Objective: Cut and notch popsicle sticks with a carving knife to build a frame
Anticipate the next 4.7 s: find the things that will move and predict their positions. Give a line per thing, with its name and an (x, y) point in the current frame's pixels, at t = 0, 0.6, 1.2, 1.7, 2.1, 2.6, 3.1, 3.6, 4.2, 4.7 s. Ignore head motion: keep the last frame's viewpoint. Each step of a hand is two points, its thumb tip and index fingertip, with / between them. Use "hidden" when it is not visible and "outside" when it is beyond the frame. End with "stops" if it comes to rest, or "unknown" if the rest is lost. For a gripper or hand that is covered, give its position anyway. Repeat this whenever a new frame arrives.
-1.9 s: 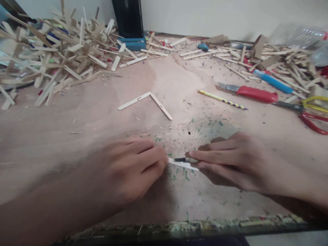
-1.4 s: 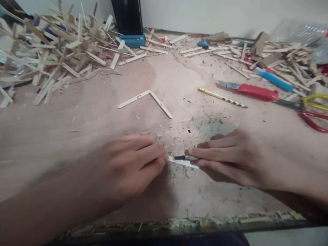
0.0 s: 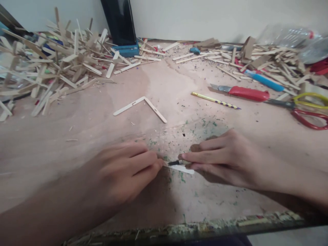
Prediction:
carving knife: (183, 162) (181, 163) (182, 162) (186, 161) (189, 165) (189, 165) (189, 163) (187, 166) (184, 165) (187, 168)
left hand: (158, 170)/(159, 172) (154, 168)/(159, 170) (155, 171)/(160, 168) (157, 174)/(160, 169) (161, 164)/(155, 176) (155, 165)/(156, 175) (153, 168)/(163, 168) (154, 168)/(163, 166) (158, 169)/(160, 171) (154, 171)/(163, 169)
right hand: (192, 166)/(180, 163) (191, 168)/(175, 162) (191, 167)/(178, 162) (196, 163)/(184, 163) (200, 164)/(192, 168) (199, 164)/(192, 168) (199, 165)/(190, 163) (197, 169)/(185, 164) stops

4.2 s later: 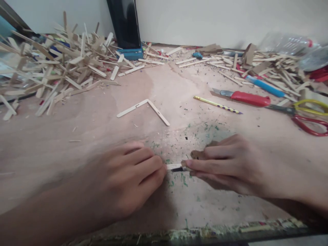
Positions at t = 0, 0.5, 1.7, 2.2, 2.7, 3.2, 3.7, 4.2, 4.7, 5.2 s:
carving knife: (187, 169) (189, 172) hidden hidden (260, 154) (270, 121) (207, 141) (211, 147) (205, 146) (193, 144)
wooden popsicle stick: (169, 167) (169, 167) (166, 159) (166, 160) (165, 160) (163, 158) stops
left hand: (163, 173)/(163, 174) (158, 174)/(166, 172) (156, 166)/(161, 167) (156, 166)/(161, 168) (158, 165)/(162, 168) (149, 161)/(156, 171) (154, 164)/(154, 169) (149, 157)/(159, 164) (149, 159)/(158, 165) (151, 162)/(152, 172)

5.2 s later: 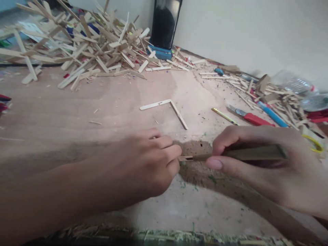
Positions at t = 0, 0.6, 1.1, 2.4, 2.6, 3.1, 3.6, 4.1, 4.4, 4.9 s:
carving knife: (238, 154) hidden (233, 184) (228, 184) (227, 184) (226, 201) (224, 192) (217, 184) (228, 195) (233, 182)
wooden popsicle stick: (181, 159) (185, 171) stops
left hand: (170, 162)/(166, 172) (166, 170)/(168, 177) (164, 172)/(163, 178) (167, 172)/(161, 178) (168, 172)/(162, 179) (170, 171)/(163, 179) (171, 172)/(166, 178) (172, 172)/(166, 175) (171, 171)/(163, 177) (175, 170)/(164, 177)

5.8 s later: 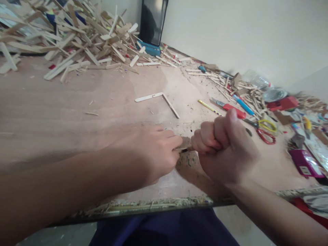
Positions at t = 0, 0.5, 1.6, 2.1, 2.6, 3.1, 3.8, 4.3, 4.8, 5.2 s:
carving knife: (215, 141) (220, 150) hidden (202, 148) (215, 130) (214, 141) (207, 146) (208, 150) (208, 150) (211, 149)
wooden popsicle stick: (179, 150) (178, 151) (177, 151) (177, 151) (178, 151) (182, 147) (182, 153) (181, 147) (189, 152) (185, 150)
left hand: (168, 155)/(163, 159) (163, 159)/(164, 160) (157, 171)/(154, 175) (157, 168)/(159, 172) (164, 161)/(165, 166) (182, 144)/(171, 157) (186, 167)/(186, 160) (173, 143)/(180, 146) (178, 148)/(180, 151) (184, 186)/(190, 165)
right hand: (224, 101)/(226, 147) (202, 150)/(207, 158) unknown

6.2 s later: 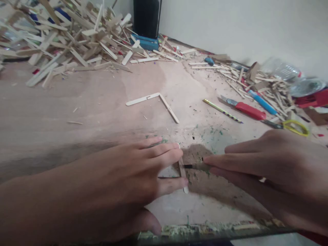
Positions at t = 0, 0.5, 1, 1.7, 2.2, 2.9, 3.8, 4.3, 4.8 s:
carving knife: (208, 167) (212, 164) (208, 164) (205, 166) (200, 166) (197, 165) (191, 165) (196, 164) (197, 165)
left hand: (167, 226)/(186, 181) (165, 230)/(186, 183) (165, 225)/(186, 184) (167, 223)/(183, 184) (167, 218)/(182, 182) (168, 224)/(186, 183) (168, 226)/(179, 184) (168, 227)/(180, 184) (168, 225)/(183, 183)
right hand: (215, 169)/(218, 188) (202, 164)/(211, 179) (206, 164)/(206, 177) (212, 164)/(219, 179) (223, 164)/(203, 167) (226, 166)/(210, 173) (220, 172)/(208, 181) (216, 167)/(211, 182) (215, 160)/(197, 167)

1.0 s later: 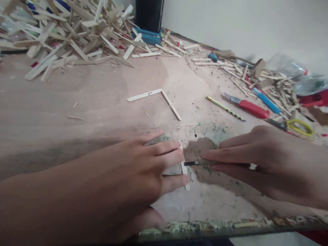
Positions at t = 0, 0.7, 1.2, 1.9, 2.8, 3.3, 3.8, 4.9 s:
carving knife: (211, 163) (208, 164) (202, 165) (199, 163) (193, 163) (198, 163) stops
left hand: (166, 223)/(187, 182) (168, 220)/(185, 181) (168, 215)/(184, 180) (169, 221)/(188, 181) (169, 223)/(180, 182) (169, 224)/(181, 182) (169, 222)/(184, 181) (168, 221)/(185, 180)
right hand: (209, 162)/(208, 176) (215, 163)/(221, 178) (225, 163)/(204, 166) (229, 164)/(212, 172) (222, 170)/(210, 179) (219, 165)/(213, 180) (218, 158)/(199, 166) (212, 162)/(196, 162)

